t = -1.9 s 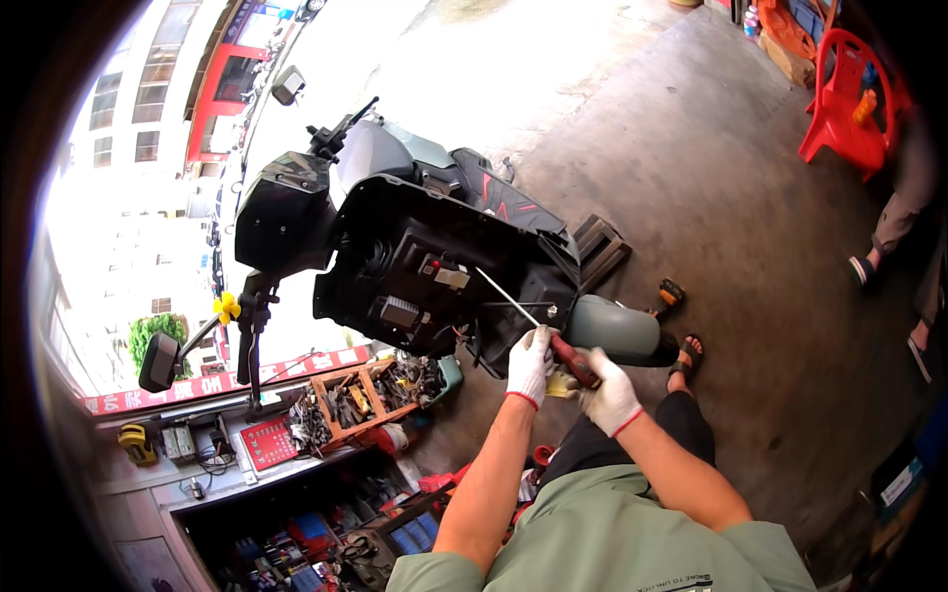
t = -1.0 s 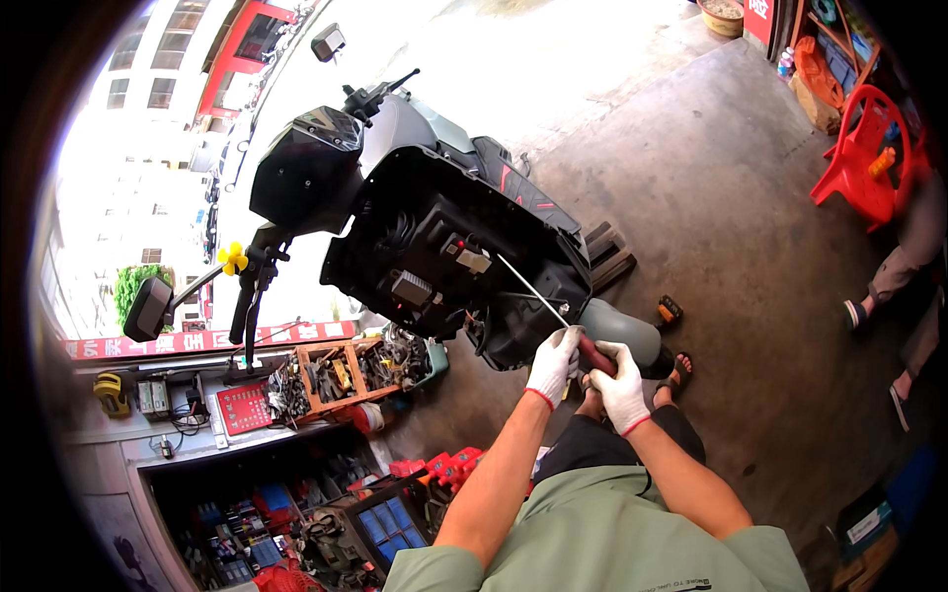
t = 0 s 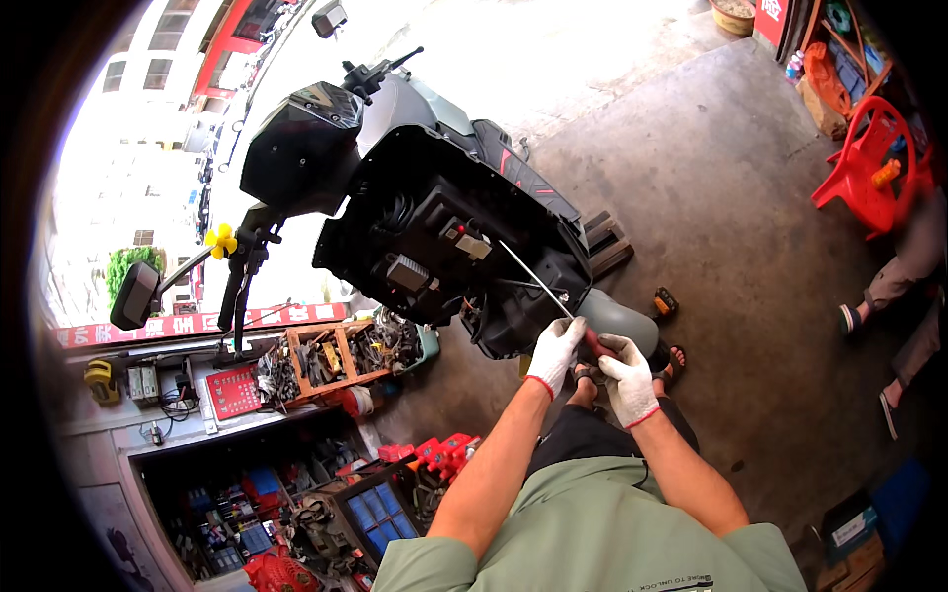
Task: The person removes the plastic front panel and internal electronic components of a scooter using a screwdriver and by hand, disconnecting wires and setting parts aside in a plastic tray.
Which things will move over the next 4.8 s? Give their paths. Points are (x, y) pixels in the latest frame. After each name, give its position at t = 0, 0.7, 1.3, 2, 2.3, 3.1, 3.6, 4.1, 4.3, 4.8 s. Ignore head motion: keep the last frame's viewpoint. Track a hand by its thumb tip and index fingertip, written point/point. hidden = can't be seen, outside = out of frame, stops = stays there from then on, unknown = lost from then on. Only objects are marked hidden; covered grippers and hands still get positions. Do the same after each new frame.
long screwdriver with red handle: (566, 312) (562, 312) (563, 306) (566, 305) (561, 299) (624, 341) (602, 391) (592, 387) (580, 391) (579, 393)
left hand: (580, 318)/(585, 323) (579, 321)/(584, 321) (557, 312)/(559, 302) (518, 261)/(493, 240) (517, 260)/(491, 241) (543, 287)/(544, 291) (537, 364)/(543, 367) (512, 393)/(509, 386) (498, 400)/(497, 388) (536, 400)/(537, 392)
right hand: (614, 346)/(601, 340) (612, 347)/(599, 340) (618, 340)/(603, 337) (626, 329)/(612, 327) (619, 330)/(608, 323) (669, 395)/(670, 370) (654, 411)/(644, 391) (630, 398)/(620, 379) (615, 400)/(605, 381) (607, 404)/(601, 385)

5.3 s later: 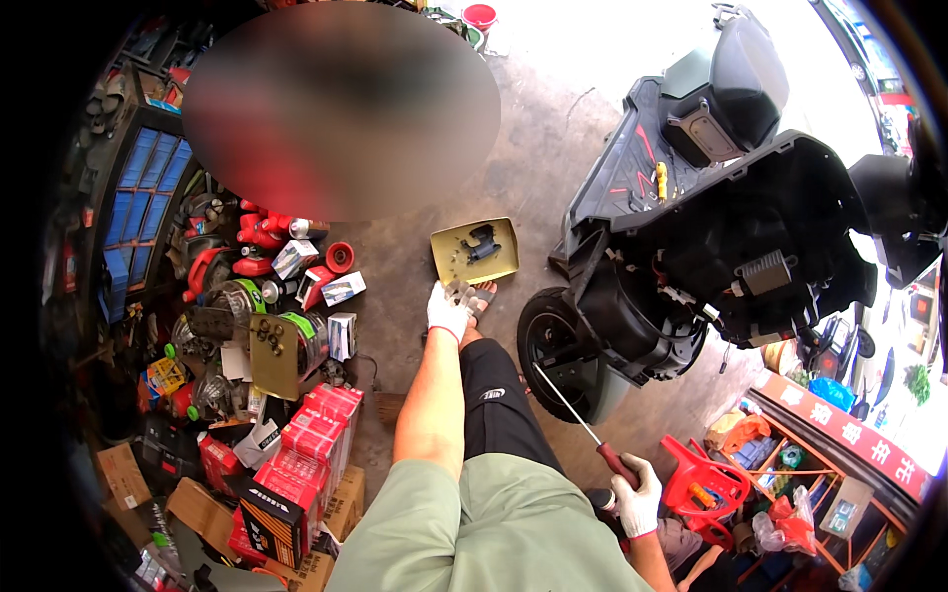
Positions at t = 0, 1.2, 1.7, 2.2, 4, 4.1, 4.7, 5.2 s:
long screwdriver with red handle: (590, 431) (597, 418) (601, 431) (620, 440) (737, 392) (734, 390) (710, 365) (719, 375)
left hand: (436, 282)/(456, 282) (743, 255)/(754, 224) (766, 271)/(761, 225) (771, 273)/(758, 222) (786, 222)/(765, 177) (786, 223)/(766, 178) (742, 333)/(739, 314) (747, 339)/(739, 337)
right hand: (618, 478)/(625, 461) (612, 469)/(622, 451) (605, 476)/(616, 460) (618, 480)/(629, 466) (706, 441)/(714, 427) (701, 438)/(711, 425) (670, 415)/(682, 404) (685, 427)/(697, 416)

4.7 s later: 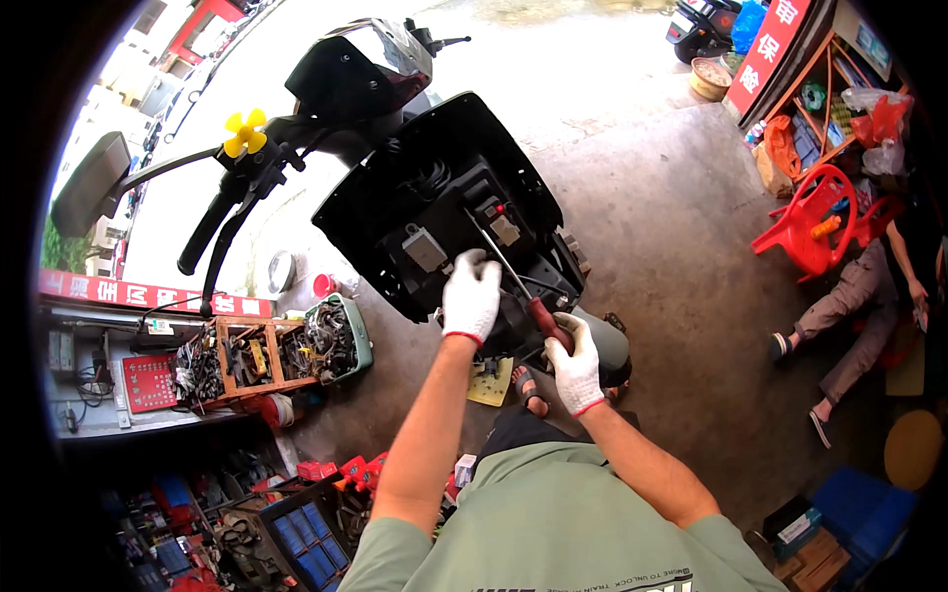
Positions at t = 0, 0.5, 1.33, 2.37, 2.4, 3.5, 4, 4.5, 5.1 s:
left hand: (488, 262)/(481, 254) (503, 250)/(510, 250) (503, 249)/(511, 249) (533, 297)/(538, 294) (533, 296)/(539, 294) (525, 293)/(536, 287) (534, 296)/(540, 289) stops
right hand: (550, 343)/(556, 322) (551, 342)/(559, 319) (550, 344)/(558, 320) (572, 327)/(552, 322) (569, 331)/(553, 323) (573, 338)/(552, 328) (572, 339)/(561, 324) (567, 344)/(560, 326) (577, 339)/(559, 328)

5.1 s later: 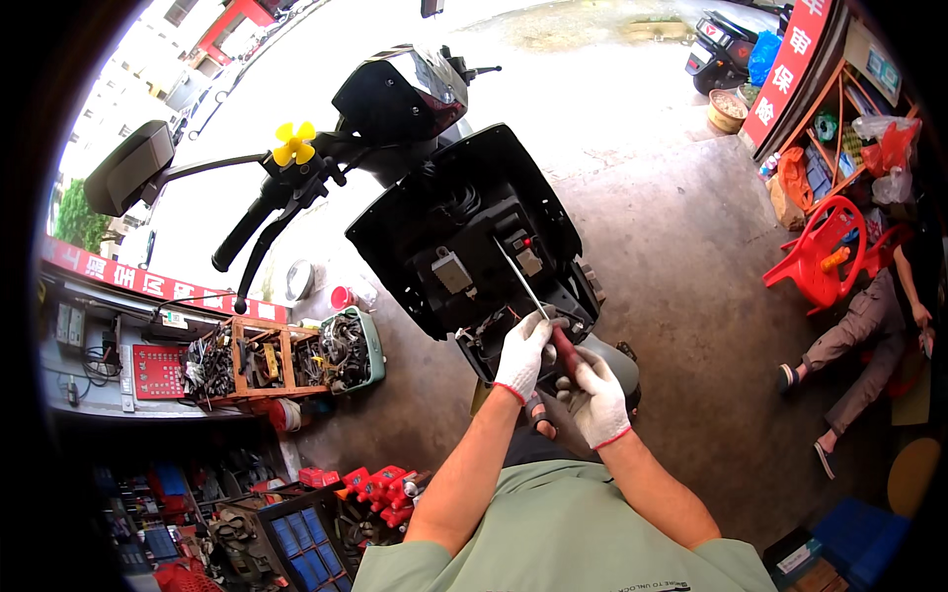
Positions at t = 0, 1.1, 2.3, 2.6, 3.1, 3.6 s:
long screwdriver with red handle: (542, 312) (543, 314) (538, 332) (535, 336) stops
left hand: (552, 322)/(557, 312) (556, 325)/(558, 313) (480, 237)/(485, 218) stops
right hand: (590, 363)/(574, 351) (589, 359)/(580, 349) (573, 375)/(569, 363) (571, 379)/(565, 366) (554, 384)/(548, 363) (553, 381)/(549, 359)

